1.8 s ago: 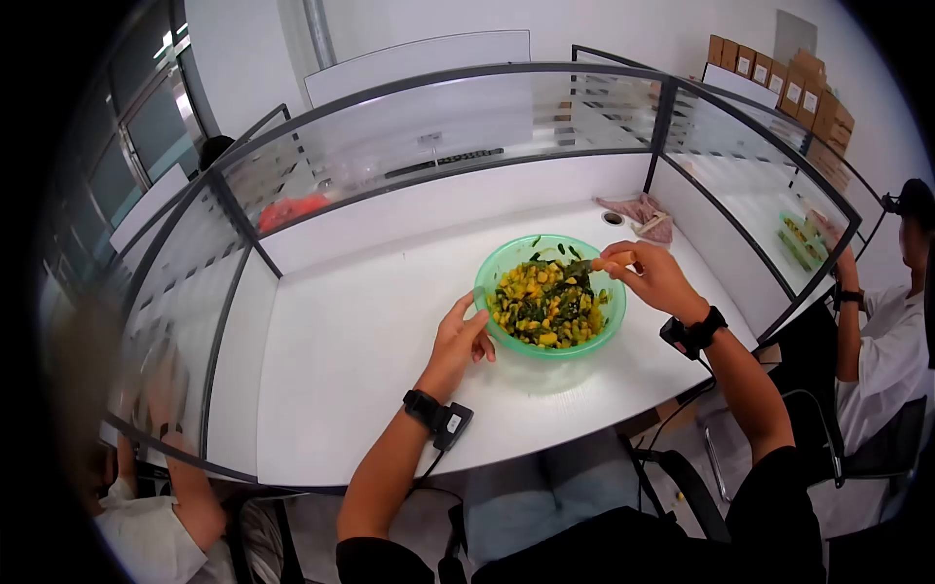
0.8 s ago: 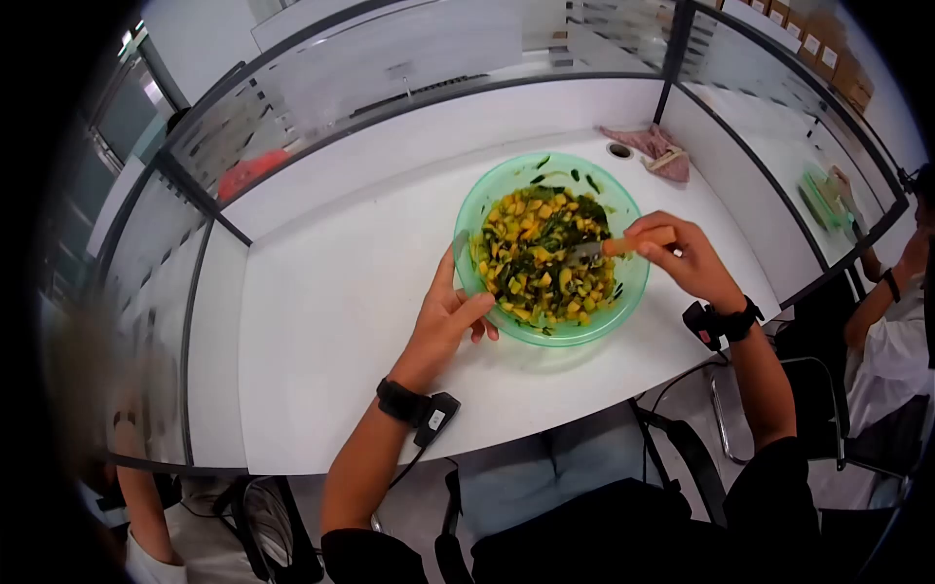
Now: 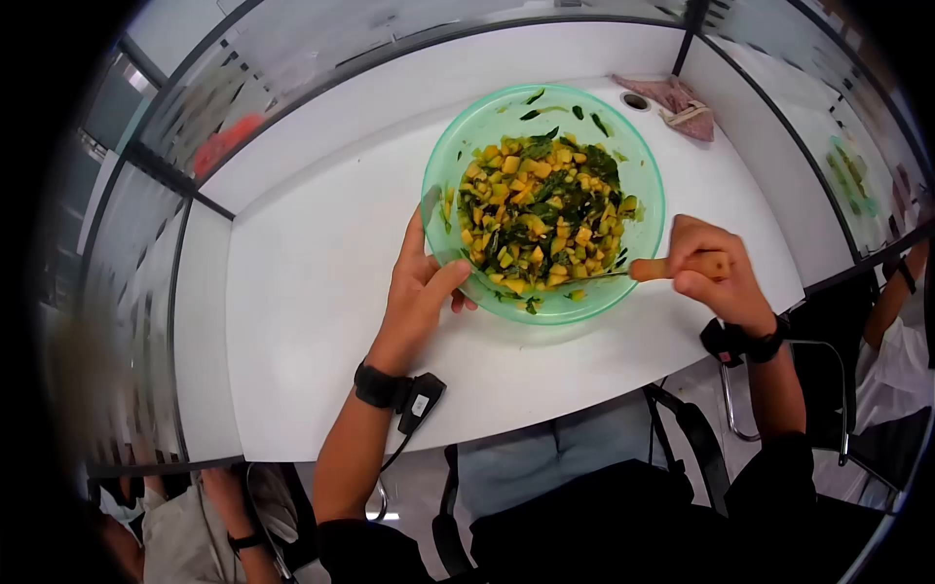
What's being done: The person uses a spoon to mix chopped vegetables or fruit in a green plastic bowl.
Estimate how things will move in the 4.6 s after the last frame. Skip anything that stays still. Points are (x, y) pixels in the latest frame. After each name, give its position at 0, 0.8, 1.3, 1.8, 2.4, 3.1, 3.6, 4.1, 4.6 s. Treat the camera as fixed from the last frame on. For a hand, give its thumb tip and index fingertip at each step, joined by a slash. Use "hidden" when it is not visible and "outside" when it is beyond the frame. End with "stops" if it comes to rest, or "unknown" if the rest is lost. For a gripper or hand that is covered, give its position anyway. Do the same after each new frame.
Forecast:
green plastic bowl of chopped vegetables: (544, 204) (547, 205) (547, 202) (544, 204) (541, 206) (542, 206) (536, 212) (532, 224) (536, 230)
metal utensil with wooden handle: (643, 270) (640, 253) (645, 248) (665, 250) (616, 266) (618, 267) (668, 228) (634, 200) (630, 199)
right hand: (677, 278)/(674, 268) (668, 248)/(651, 238) (673, 254)/(660, 242) (704, 246)/(685, 235) (645, 270)/(630, 250) (647, 279)/(634, 256) (702, 245)/(688, 215) (660, 216)/(642, 199) (661, 218)/(644, 194)

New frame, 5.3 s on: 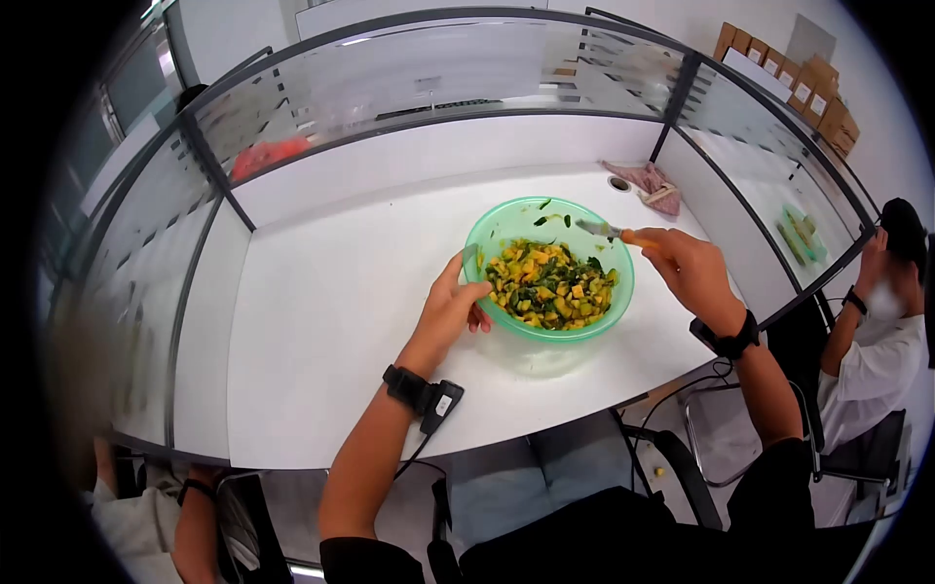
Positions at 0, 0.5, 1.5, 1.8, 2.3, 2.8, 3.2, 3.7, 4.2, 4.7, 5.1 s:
metal utensil with wooden handle: (625, 237) (632, 234) (613, 232) (594, 234) (589, 240) (601, 220) (603, 236) (621, 223) (626, 265) (624, 267) (626, 240)
right hand: (645, 254)/(632, 244) (657, 249)/(643, 239) (640, 249)/(623, 233) (619, 248)/(602, 234) (614, 249)/(597, 236) (622, 239)/(606, 215) (627, 247)/(610, 231) (642, 240)/(627, 217) (649, 265)/(636, 252) (642, 265)/(634, 255) (642, 263)/(631, 243)

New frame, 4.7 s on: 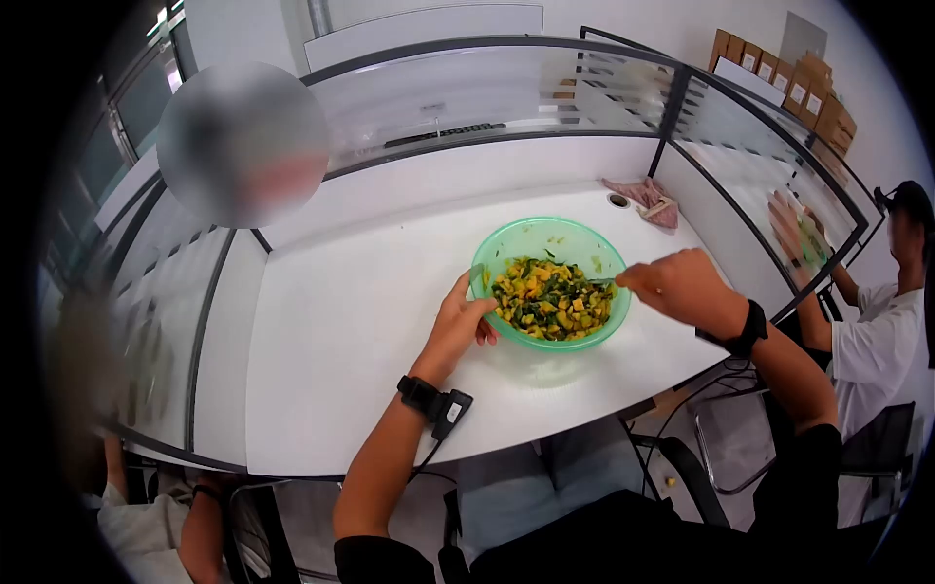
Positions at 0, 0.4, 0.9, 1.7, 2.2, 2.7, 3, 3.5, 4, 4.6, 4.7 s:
green plastic bowl of chopped vegetables: (551, 285) (550, 285) (551, 284) (551, 284) (558, 283) (550, 278) (559, 292) (570, 303) (549, 295) (546, 279) (545, 280)
metal utensil with wooden handle: (619, 280) (620, 254) (622, 264) (621, 277) (632, 280) (609, 297) (607, 299) (591, 307) (597, 300) (594, 246) (604, 241)
left hand: (492, 296)/(484, 267) (493, 297)/(484, 267) (492, 296)/(484, 268) (493, 295)/(484, 266) (499, 300)/(483, 259) (496, 293)/(484, 267) (508, 313)/(492, 289) (513, 318)/(498, 301) (494, 307)/(476, 296) (480, 274)/(476, 263) (482, 278)/(470, 261)
right hand: (637, 277)/(629, 269) (637, 275)/(625, 257) (642, 276)/(630, 271) (639, 277)/(630, 265) (656, 277)/(639, 271) (633, 304)/(620, 297) (629, 306)/(618, 303) (613, 320)/(602, 311) (614, 299)/(609, 294) (615, 230)/(607, 230) (625, 229)/(617, 221)

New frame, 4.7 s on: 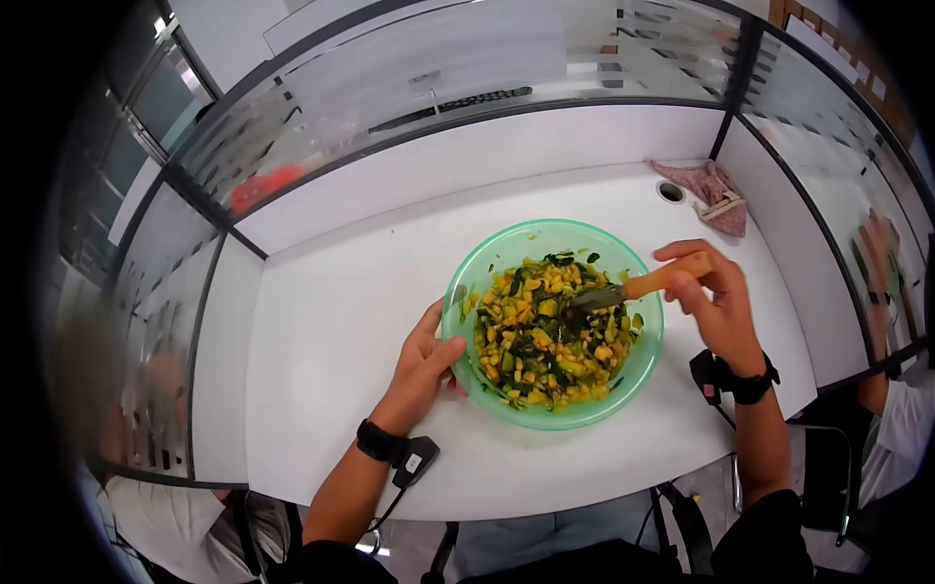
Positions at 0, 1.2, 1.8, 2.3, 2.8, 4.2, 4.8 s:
metal utensil with wooden handle: (636, 288) (601, 368) (646, 299) (613, 312) (613, 332) (634, 361) (548, 386)
left hand: (459, 327)/(455, 292) (471, 343)/(460, 290) (470, 342)/(468, 298) (469, 339)/(466, 297) (471, 344)/(467, 297) (462, 344)/(468, 303) (461, 342)/(469, 304)
right hand: (670, 273)/(660, 255) (628, 363)/(632, 344) (662, 298)/(677, 295) (629, 325)/(626, 299) (631, 335)/(632, 319) (644, 337)/(657, 333) (569, 376)/(578, 368)

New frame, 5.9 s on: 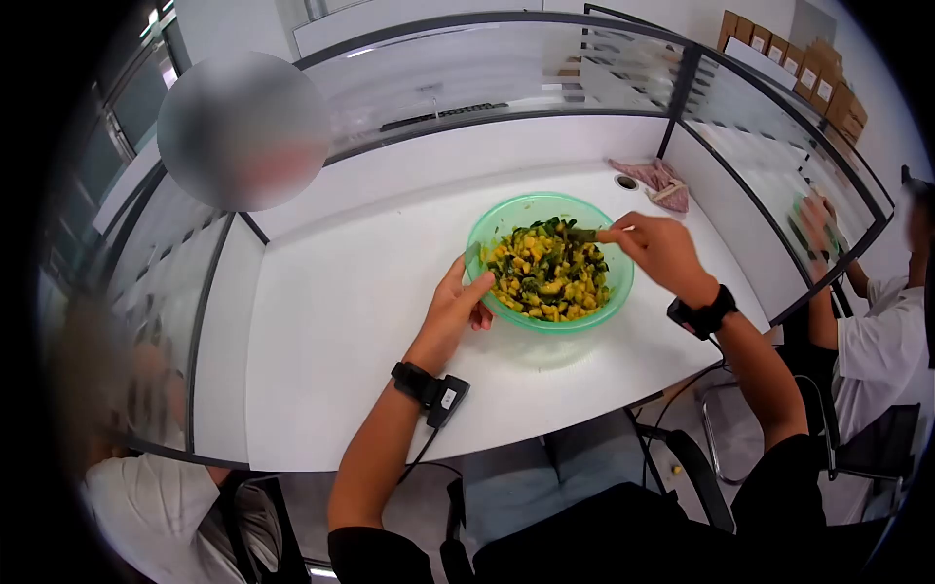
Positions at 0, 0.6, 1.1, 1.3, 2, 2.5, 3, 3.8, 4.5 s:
metal utensil with wooden handle: (603, 237) (599, 270) (578, 266) (564, 281) (568, 275) (600, 268) (625, 244) (621, 253) (620, 271)
right hand: (616, 235)/(617, 233) (615, 261)/(617, 256) (592, 259)/(590, 260) (582, 272)/(580, 271) (590, 265)/(585, 270) (609, 260)/(602, 262) (634, 241)/(636, 242) (632, 252)/(629, 248) (630, 261)/(631, 259)

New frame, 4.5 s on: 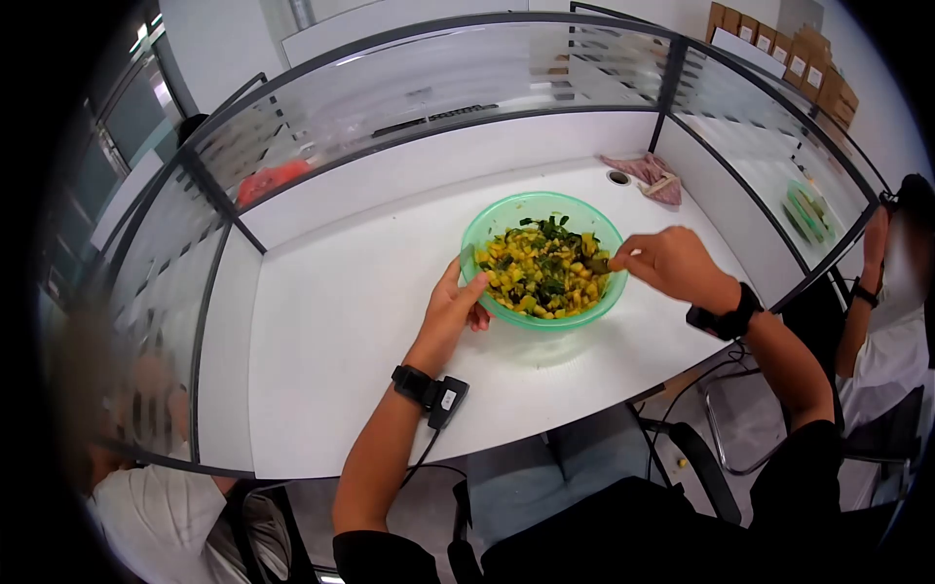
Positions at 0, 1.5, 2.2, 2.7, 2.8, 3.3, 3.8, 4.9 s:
metal utensil with wooden handle: (615, 264) (619, 222) (609, 224) (618, 220) (612, 215) (613, 225) (602, 224) (622, 211)
right hand: (625, 254)/(626, 252) (633, 226)/(637, 221) (627, 231)/(629, 227) (633, 230)/(635, 226) (632, 230)/(633, 225) (629, 230)/(632, 226) (619, 239)/(611, 220) (640, 222)/(644, 212)

